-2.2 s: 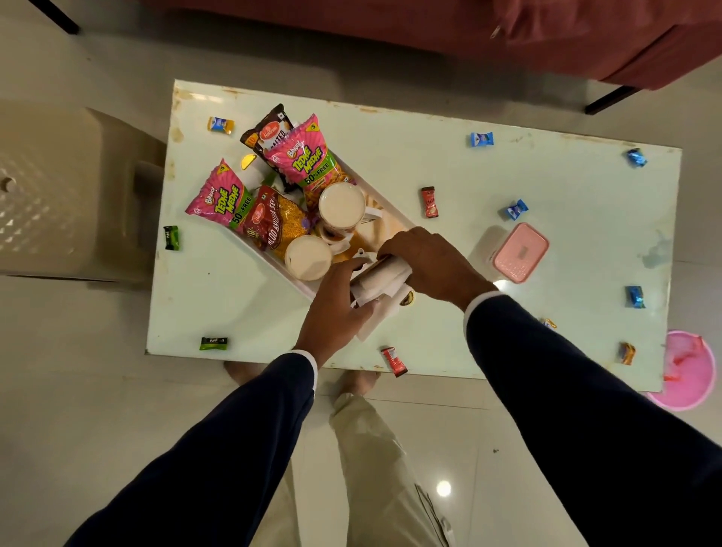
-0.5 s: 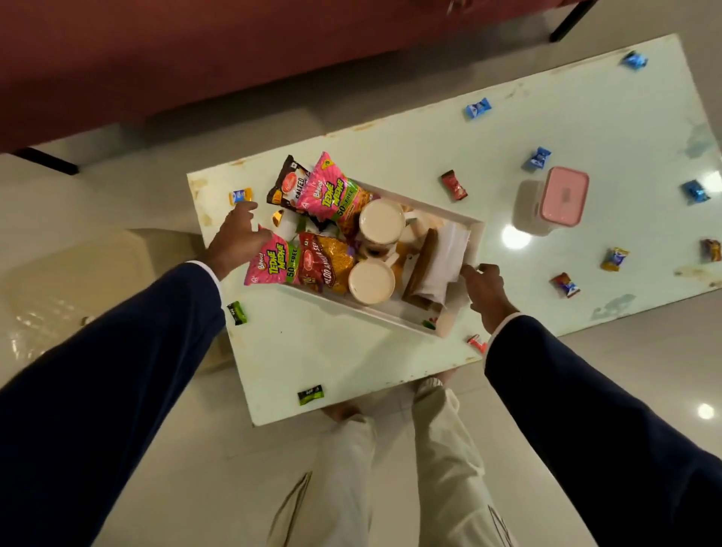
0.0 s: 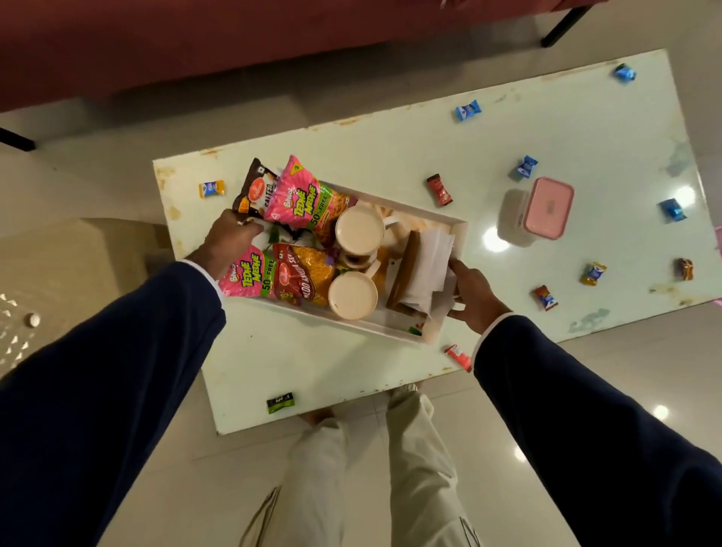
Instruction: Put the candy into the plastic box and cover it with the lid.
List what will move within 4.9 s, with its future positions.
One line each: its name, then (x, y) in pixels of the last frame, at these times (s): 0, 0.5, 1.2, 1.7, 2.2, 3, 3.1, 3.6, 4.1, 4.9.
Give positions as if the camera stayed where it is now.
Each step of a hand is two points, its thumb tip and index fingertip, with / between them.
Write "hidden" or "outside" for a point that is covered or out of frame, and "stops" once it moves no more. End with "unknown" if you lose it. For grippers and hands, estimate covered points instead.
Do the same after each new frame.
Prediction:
wooden holder with white tissues: (421, 272) (421, 272) (421, 272) (421, 272) (443, 227) stops
white tray with snacks and mugs: (347, 262) (354, 284) (370, 258) (372, 251) stops
pink lid: (548, 208) (548, 208) (548, 208) (548, 208) (546, 209) (527, 352) (519, 359) (556, 420) (629, 299) (611, 197)
clear plastic box: (541, 212) (541, 212) (541, 212) (541, 212) (538, 214) (501, 352) (493, 358) (526, 419) (610, 305) (573, 248)
left hand: (261, 226)/(251, 220) (264, 298)/(260, 290) (284, 277)/(277, 269) (293, 281)/(271, 263) (469, 257)/(485, 243) (530, 291)/(540, 321) (522, 299)/(536, 328) (585, 365)/(576, 379) (659, 249)/(643, 271) (587, 201)/(596, 210)
right hand: (445, 256)/(443, 273) (442, 236)/(446, 254) (457, 203)/(463, 221) (489, 220)/(489, 210) (541, 248)/(574, 191) (546, 400)/(549, 304) (544, 413)/(542, 314) (666, 434)/(618, 362) (679, 307)/(653, 255) (641, 207)/(644, 194)

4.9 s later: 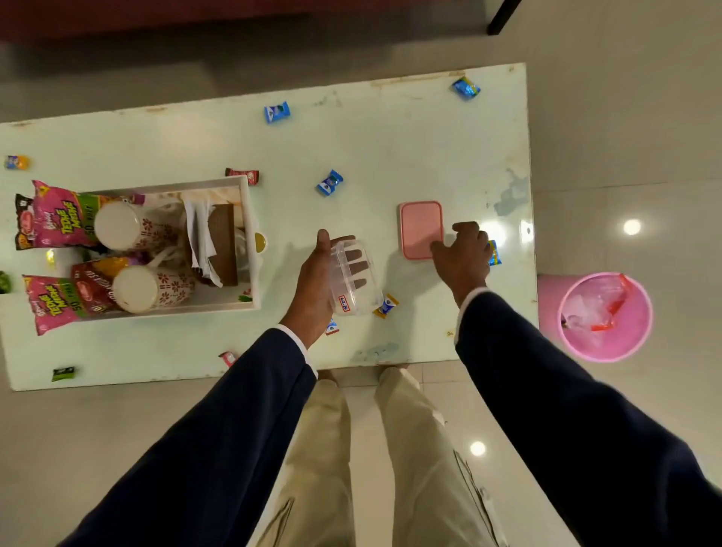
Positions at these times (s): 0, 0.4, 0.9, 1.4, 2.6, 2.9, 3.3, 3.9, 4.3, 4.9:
clear plastic box: (353, 277) (361, 249) (357, 239) stops
green and black candy: (63, 373) (63, 373) (63, 373) (63, 373) (19, 345) outside (196, 248) (352, 230) hidden hidden
green and black candy: (5, 282) (5, 282) (5, 282) (5, 282) (21, 279) outside (269, 253) (363, 234) hidden hidden
left hand: (324, 234)/(354, 244) (320, 235)/(336, 235) (271, 314)/(283, 309) (114, 370)/(129, 355) (9, 348)/(2, 347) outside (180, 262)/(166, 258) (336, 242)/(333, 234) (218, 226)/(228, 219) outside
right hand: (435, 245)/(453, 231) (385, 259)/(376, 248) (376, 257)/(389, 240) (143, 325)/(134, 325) (16, 291)/(11, 285) outside (256, 267)/(256, 256) (376, 238)/(373, 230) (284, 212)/(272, 208) (5, 165)/outside

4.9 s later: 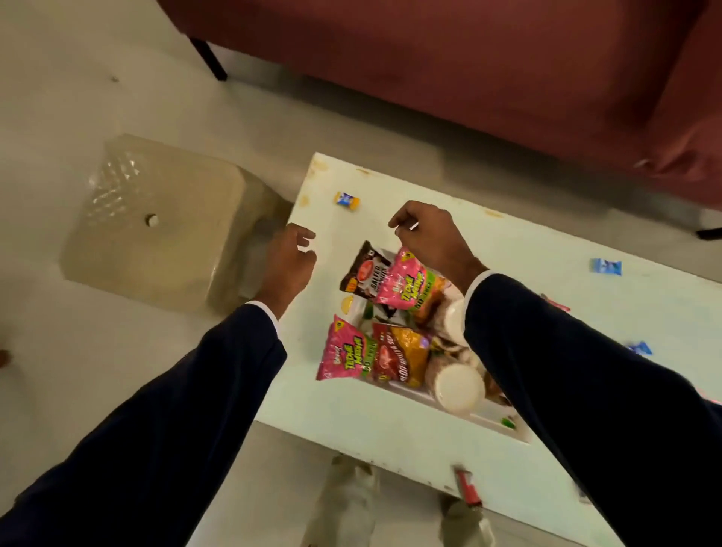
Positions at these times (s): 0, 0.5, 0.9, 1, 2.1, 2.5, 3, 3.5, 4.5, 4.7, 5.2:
yellow and blue candy: (346, 201) (341, 208) (445, 219) hidden hidden hidden hidden (689, 441) (651, 421) stops
red candy: (555, 302) hidden hidden hidden hidden (639, 322) (657, 415) (676, 422) stops
blue candy: (606, 267) (606, 267) (606, 267) (606, 267) (595, 284) outside (651, 438) stops
red candy: (467, 487) (467, 487) (467, 487) (467, 487) (467, 487) (467, 487) hidden hidden hidden (461, 482) (469, 469)
brown and blue candy: (583, 486) (583, 486) (583, 486) (583, 486) (583, 486) (583, 486) (583, 486) (583, 486) (594, 491) (582, 485) (599, 493)
left hand: (307, 257)/(310, 241) (309, 286)/(308, 248) (312, 278)/(311, 250) (324, 271)/(328, 246) (567, 305)/(569, 305) (642, 317)/(643, 331) (656, 418)/(683, 411) (634, 429)/(665, 417) (508, 480)/(515, 462) (491, 497)/(463, 459) (488, 493)/(483, 481)
right hand: (407, 230)/(393, 229) (344, 213)/(338, 196) (447, 211)/(436, 219) (507, 239)/(499, 247) (612, 292)/(614, 273) outside (719, 447)/(717, 430) (700, 457)/(706, 436) (607, 514)/(608, 490) (571, 507)/(586, 480) (591, 494)/(602, 487)

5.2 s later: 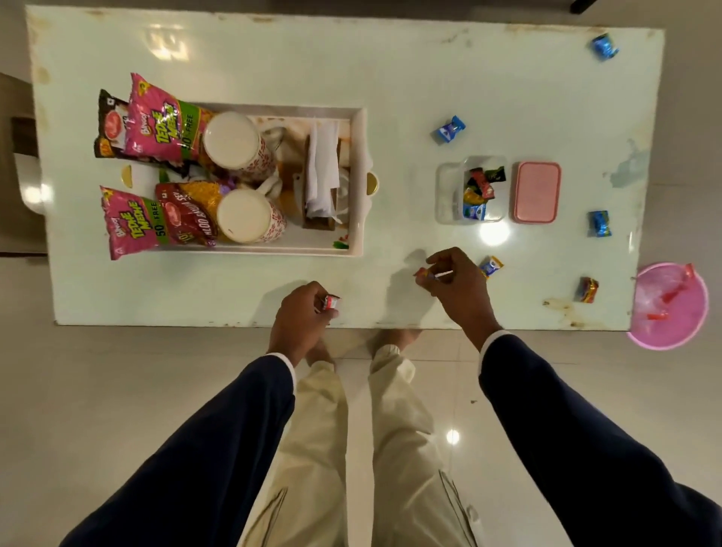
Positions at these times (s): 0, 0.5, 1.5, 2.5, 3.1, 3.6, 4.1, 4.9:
red candy: (329, 302) (433, 229) (462, 193) hidden hidden hidden hidden hidden
brown and blue candy: (429, 274) (492, 180) hidden hidden hidden hidden hidden hidden
yellow and blue candy: (490, 266) (490, 266) (515, 251) hidden hidden hidden hidden hidden
orange-brown candy: (588, 290) (588, 290) (588, 290) (595, 284) (589, 287) (558, 244) hidden hidden
blue candy: (599, 223) (599, 223) (599, 223) (599, 223) (595, 238) (531, 200) (501, 181) hidden
left hand: (336, 311)/(329, 303) (440, 229)/(439, 218) (458, 145)/(459, 130) (536, 211)/(555, 217) (589, 227)/(608, 224) (533, 212)/(527, 201) (469, 196)/(466, 170) (426, 219)/(432, 141)
right hand: (419, 277)/(430, 268) (510, 215)/(506, 206) (502, 257)/(510, 253) (600, 280)/(607, 273) (598, 288)/(606, 285) (581, 238)/(582, 238) (530, 200)/(524, 180) (611, 83)/(615, 31)

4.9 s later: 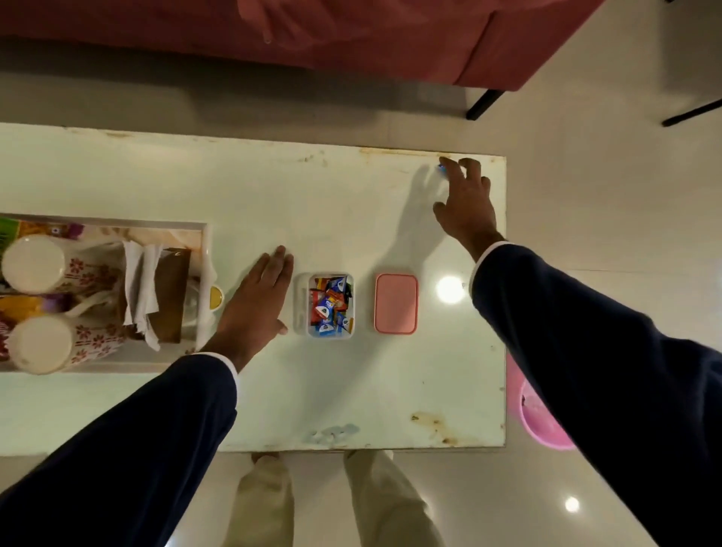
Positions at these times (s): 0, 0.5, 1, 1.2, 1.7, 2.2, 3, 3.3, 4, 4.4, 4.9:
pink lid: (396, 303) (396, 303) (396, 303) (395, 301) (371, 312) (375, 315) (320, 309) (324, 328) (329, 303) stops
clear plastic box: (328, 306) (328, 306) (328, 306) (328, 306) (325, 311) (325, 311) (313, 315) stops
blue candy: (444, 170) (406, 237) (337, 287) hidden hidden hidden hidden hidden hidden hidden hidden
left hand: (285, 330)/(285, 254) (287, 331)/(287, 255) (296, 321)/(297, 270) (302, 336)/(302, 291) (298, 343)/(300, 306) (305, 345)/(302, 306) (315, 300)/(327, 296) (321, 306)/(318, 297) (307, 310)/(307, 277) (309, 324)/(311, 261) (306, 322)/(311, 259)
right hand: (449, 208)/(446, 164) (403, 245)/(409, 239) (402, 318)/(412, 297) (383, 324)/(420, 306) (398, 332)/(406, 324) (404, 328)/(400, 330) (316, 356)/(314, 327) (338, 323)/(348, 310) (346, 300)/(352, 277) (346, 295)/(349, 277) (349, 295)/(352, 258)

